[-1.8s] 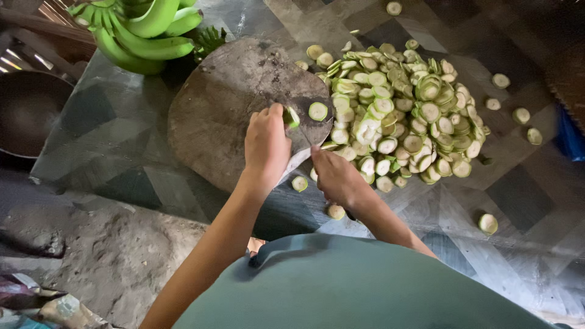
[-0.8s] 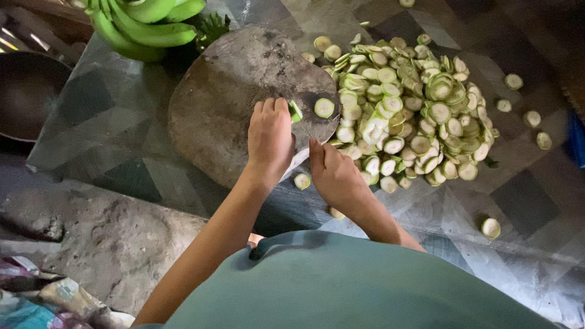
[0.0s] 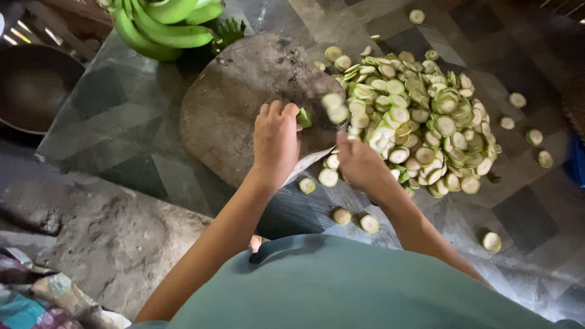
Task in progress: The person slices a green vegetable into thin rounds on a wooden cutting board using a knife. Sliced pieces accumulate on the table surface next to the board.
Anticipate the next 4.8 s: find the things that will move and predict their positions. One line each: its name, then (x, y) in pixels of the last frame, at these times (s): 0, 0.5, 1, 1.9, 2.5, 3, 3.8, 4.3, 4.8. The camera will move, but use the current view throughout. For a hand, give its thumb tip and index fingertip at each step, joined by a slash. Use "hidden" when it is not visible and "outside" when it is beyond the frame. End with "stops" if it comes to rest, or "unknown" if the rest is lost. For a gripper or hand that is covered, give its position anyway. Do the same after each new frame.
dark-bladed kitchen knife: (336, 119) (314, 112) (307, 108) (296, 105) (322, 110) (333, 110) (383, 119) (396, 89) (353, 125)
pile of green banana slices: (419, 122) (419, 122) (419, 122) (419, 122) (419, 122) (419, 122) (418, 112) (411, 110) (412, 118)
right hand: (340, 131)/(340, 150) (325, 142)/(336, 142) (319, 141)/(329, 136) (316, 145)/(323, 136) (330, 132)/(345, 128) (344, 134)/(361, 127) (398, 153)/(412, 144) (415, 117)/(427, 115) (371, 158)/(383, 151)

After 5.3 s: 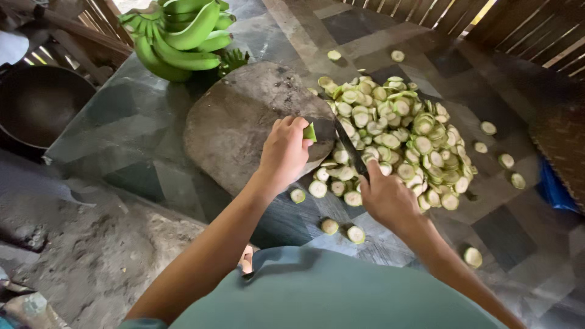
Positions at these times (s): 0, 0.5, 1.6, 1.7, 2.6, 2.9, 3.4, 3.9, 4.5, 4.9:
dark-bladed kitchen knife: (350, 149) (387, 114) (310, 124) (310, 125) (311, 130) (336, 127) (313, 127) (311, 130) (304, 119) (334, 136)
left hand: (306, 140)/(306, 130) (301, 138)/(303, 129) (301, 138)/(301, 137) (298, 143)/(300, 138) (300, 143)/(301, 134) (300, 146)/(302, 134) (296, 144)/(301, 136) (296, 144)/(301, 137) (304, 147)/(299, 135) (298, 148)/(300, 138)
right hand: (368, 177)/(377, 178) (391, 143)/(404, 145) (319, 155)/(333, 157) (319, 156)/(333, 157) (320, 163)/(333, 160) (343, 153)/(356, 158) (321, 157)/(335, 160) (320, 162)/(334, 164) (309, 149)/(324, 151) (339, 158)/(354, 165)

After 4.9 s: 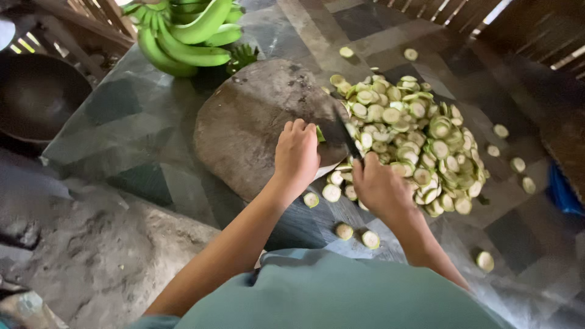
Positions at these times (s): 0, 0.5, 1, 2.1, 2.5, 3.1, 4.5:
dark-bladed kitchen knife: (347, 137) (339, 133) (330, 136) stops
right hand: (353, 160)/(368, 166) (350, 162)/(354, 172) (340, 166)/(352, 176) (345, 163)/(356, 172) (344, 162)/(356, 172) (338, 165)/(352, 174) (336, 162)/(347, 171)

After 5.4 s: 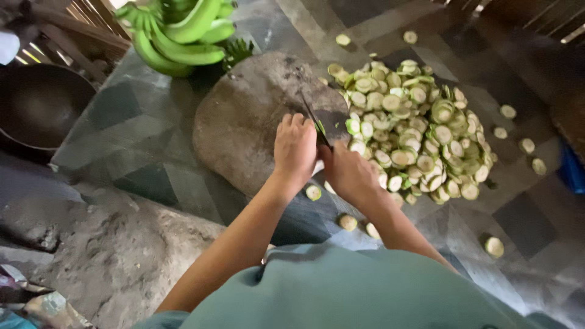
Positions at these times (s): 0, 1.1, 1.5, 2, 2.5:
dark-bladed kitchen knife: (316, 122) (319, 124) (320, 127) (318, 131) (343, 116)
left hand: (312, 143)/(310, 132) (304, 138)/(309, 136) (306, 137)/(311, 134) (309, 139)/(309, 130) (303, 131)/(308, 118)
right hand: (324, 150)/(336, 155) (330, 150)/(342, 161) (331, 151)/(341, 168) (326, 153)/(335, 160) (346, 138)/(362, 137)

